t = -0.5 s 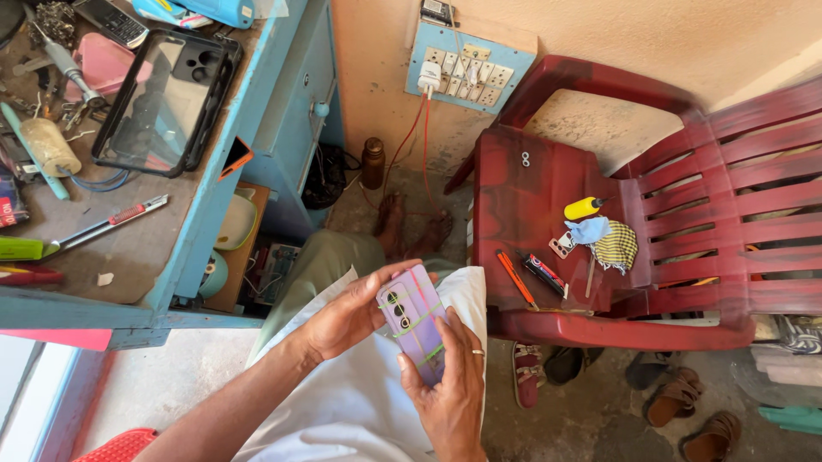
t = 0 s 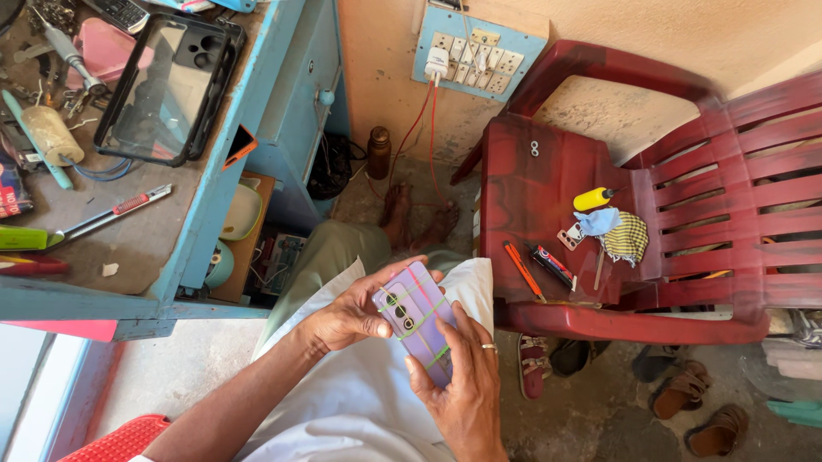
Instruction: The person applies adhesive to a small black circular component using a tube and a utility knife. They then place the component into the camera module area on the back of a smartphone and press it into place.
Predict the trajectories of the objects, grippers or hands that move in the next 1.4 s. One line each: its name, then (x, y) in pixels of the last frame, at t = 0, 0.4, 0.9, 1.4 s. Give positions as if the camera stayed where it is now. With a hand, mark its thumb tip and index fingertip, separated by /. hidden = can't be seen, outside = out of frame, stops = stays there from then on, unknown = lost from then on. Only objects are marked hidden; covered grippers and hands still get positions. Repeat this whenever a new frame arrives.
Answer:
right hand: (409, 357)/(444, 318) (421, 357)/(450, 322) (431, 356)/(454, 324) (431, 357)/(451, 324)

